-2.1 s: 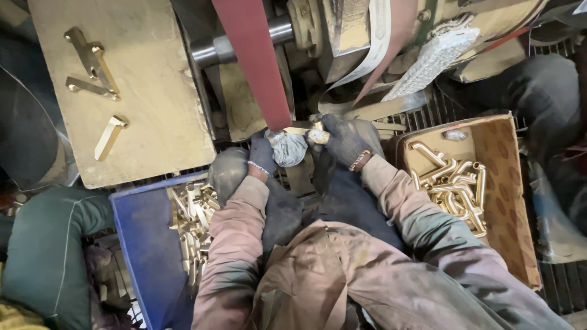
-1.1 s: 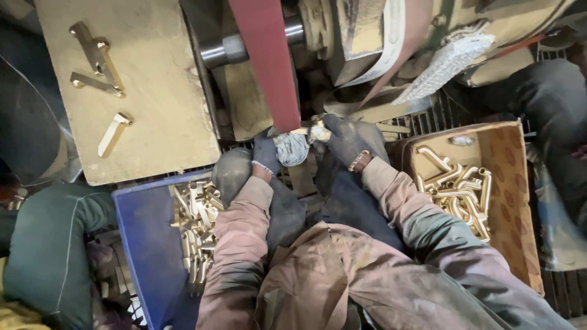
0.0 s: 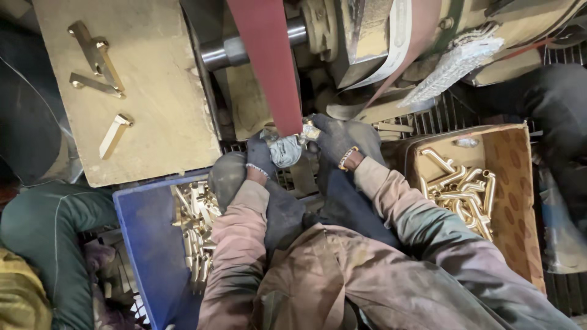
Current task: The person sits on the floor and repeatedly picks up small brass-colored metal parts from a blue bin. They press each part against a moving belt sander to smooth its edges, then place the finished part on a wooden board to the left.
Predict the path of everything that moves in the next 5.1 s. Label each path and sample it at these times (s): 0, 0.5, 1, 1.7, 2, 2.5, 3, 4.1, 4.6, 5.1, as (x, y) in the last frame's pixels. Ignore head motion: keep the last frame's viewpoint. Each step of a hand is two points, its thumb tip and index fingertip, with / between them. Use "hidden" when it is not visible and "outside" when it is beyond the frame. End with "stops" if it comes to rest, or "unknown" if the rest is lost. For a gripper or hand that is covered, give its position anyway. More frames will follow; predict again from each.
brass lever handle: (293, 135) (302, 144) (316, 192) (313, 194) (303, 167) (303, 139) (296, 150) (293, 152) (292, 178) (223, 207)
gray-blue rag: (284, 151) (292, 162) (292, 214) (288, 217) (281, 187) (292, 157) (280, 165) (282, 162) (284, 194) (214, 230)
left hand: (273, 133)/(277, 125) (282, 143)/(288, 139) (290, 201)/(292, 182) (287, 204)/(289, 184) (276, 179)/(281, 160) (282, 141)/(287, 135) (275, 148)/(282, 140) (284, 142)/(286, 139) (292, 184)/(289, 166) (191, 220)/(196, 204)
right hand: (304, 130)/(301, 129) (330, 145)/(326, 148) (340, 206)/(336, 179) (335, 207)/(330, 179) (324, 179)/(323, 156) (323, 141)/(321, 136) (312, 172)/(316, 157) (306, 169)/(298, 164) (300, 185)/(295, 172) (298, 193)/(290, 177)

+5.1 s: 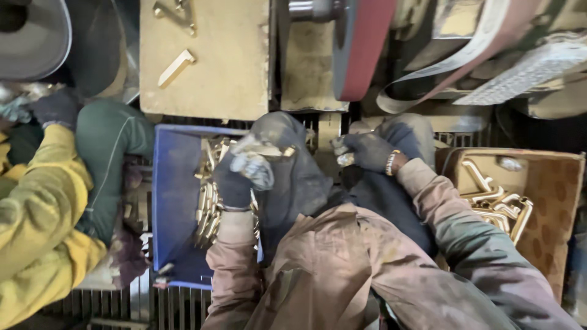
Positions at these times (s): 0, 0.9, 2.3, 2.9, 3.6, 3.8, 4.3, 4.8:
brass lever handle: (176, 68) (176, 68) (187, 61) (223, 129) (325, 181) (335, 183) (351, 151) (345, 156)
gray-blue rag: (254, 169) (238, 181) hidden (235, 162) (281, 208) (288, 209) (274, 180) (291, 171)
left hand: (238, 151)/(246, 140) (239, 173)/(237, 172) (188, 82)/(184, 76) (215, 147)/(218, 137) (292, 174)/(288, 145) (302, 175)/(293, 142) (285, 187)/(262, 155) (288, 158)/(294, 145)
right hand: (341, 161)/(336, 144) (338, 150)/(343, 140) (341, 151)/(345, 140) (347, 150)/(346, 139) (350, 185)/(350, 164) (354, 188)/(347, 164) (367, 158)/(365, 140) (368, 160)/(362, 147)

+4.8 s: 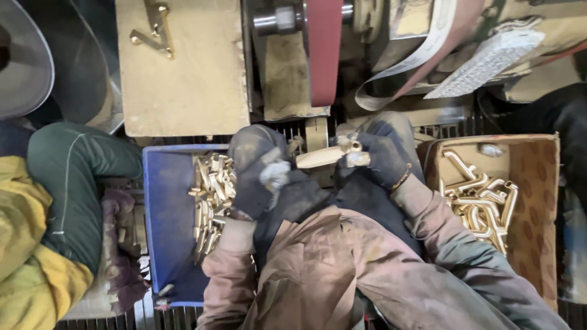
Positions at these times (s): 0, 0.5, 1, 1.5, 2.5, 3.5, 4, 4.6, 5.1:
brass lever handle: (326, 156) (319, 149) (313, 113) (313, 111) (332, 171) (314, 111) (311, 110) (325, 135) (327, 135)
gray-blue rag: (274, 176) (294, 172) (294, 131) (295, 129) (310, 198) (293, 133) (295, 130) (301, 167) (301, 165)
left hand: (270, 164)/(274, 150) (288, 154)/(288, 135) (294, 116)/(296, 105) (292, 112)/(297, 108) (309, 162)/(309, 149) (291, 115)/(295, 107) (292, 111)/(298, 108) (309, 155)/(313, 134) (310, 153)/(313, 133)
right hand: (347, 157)/(341, 145) (345, 148)/(337, 134) (337, 111)/(336, 106) (335, 107)/(333, 107) (356, 171)/(348, 146) (338, 104)/(334, 102) (337, 104)/(332, 102) (352, 132)/(350, 120) (350, 135)/(347, 119)

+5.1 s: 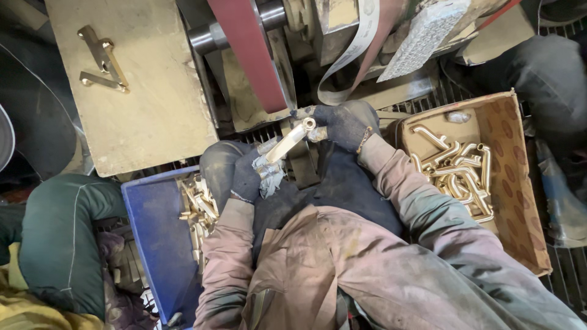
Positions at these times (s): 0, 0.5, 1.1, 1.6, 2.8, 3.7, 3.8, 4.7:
brass lever handle: (290, 141) (296, 148) (298, 129) (296, 117) (288, 115) stops
gray-blue rag: (270, 177) (274, 175) (281, 149) (284, 137) (281, 132) stops
left hand: (275, 164)/(275, 143) (274, 162)/(278, 143) (279, 133)/(287, 127) (278, 119)/(281, 113) (273, 118)/(276, 111) (269, 115)/(273, 109) (269, 115)/(273, 109) (263, 114)/(270, 109)
right hand: (309, 139)/(302, 124) (316, 152)/(311, 135) (316, 141)/(321, 124) (308, 123)/(314, 108) (302, 111)/(303, 106) (298, 111)/(299, 108) (295, 109)/(294, 107) (297, 108)/(294, 108)

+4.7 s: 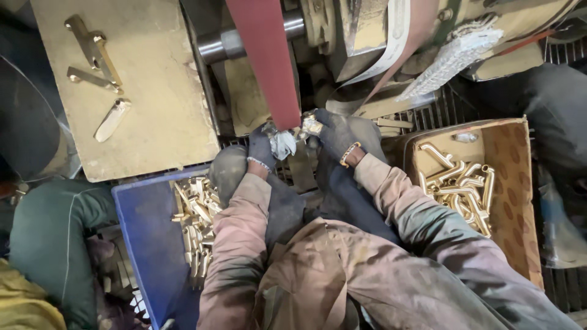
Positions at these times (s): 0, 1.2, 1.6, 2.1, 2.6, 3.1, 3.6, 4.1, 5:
brass lever handle: (292, 129) (317, 201) (311, 198) (295, 154) (294, 149) (294, 166) (266, 193) hidden hidden
gray-blue rag: (283, 145) (288, 225) (285, 221) (281, 168) (282, 159) (281, 184) (258, 215) (189, 235) (206, 221)
left hand: (269, 125)/(277, 120) (296, 214)/(295, 188) (293, 208)/(294, 185) (284, 153)/(285, 142) (282, 142)/(287, 137) (287, 171)/(285, 152) (248, 199)/(255, 185) (171, 229)/(169, 224) (188, 214)/(192, 210)
right hand: (308, 125)/(304, 125) (339, 215)/(333, 186) (326, 217)/(324, 192) (300, 180)/(305, 163) (303, 167)/(297, 158) (304, 186)/(299, 170) (301, 195)/(298, 179) (299, 191)/(295, 179) (299, 186)/(296, 174)

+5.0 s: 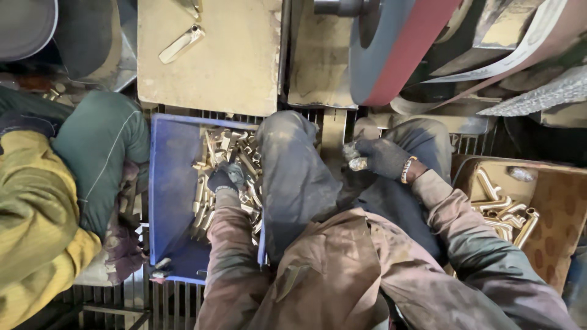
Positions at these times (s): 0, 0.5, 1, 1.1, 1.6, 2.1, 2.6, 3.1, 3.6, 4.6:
brass lever handle: (181, 44) (181, 44) (196, 44) (198, 51) (236, 121) (338, 184) (366, 180) (353, 151) (350, 113) (354, 134)
gray-blue rag: (235, 174) (194, 90) (210, 117) (214, 122) (231, 149) (313, 210) (328, 203) (322, 177) (321, 132) (323, 163)
left hand: (221, 162)/(225, 159) (181, 73)/(176, 59) (193, 60)/(190, 52) (197, 68)/(195, 60) (233, 141)/(231, 127) (318, 186)/(326, 168) (323, 167)/(327, 149) (326, 158)/(331, 141) (323, 110)/(326, 103) (324, 137)/(331, 126)
right hand: (355, 165)/(354, 154) (352, 161)/(351, 149) (352, 159)/(347, 145) (351, 158)/(347, 145) (353, 165)/(350, 151) (352, 196)/(349, 168) (389, 195)/(388, 168) (383, 158)/(379, 140) (374, 117)/(370, 112) (385, 137)/(380, 123)

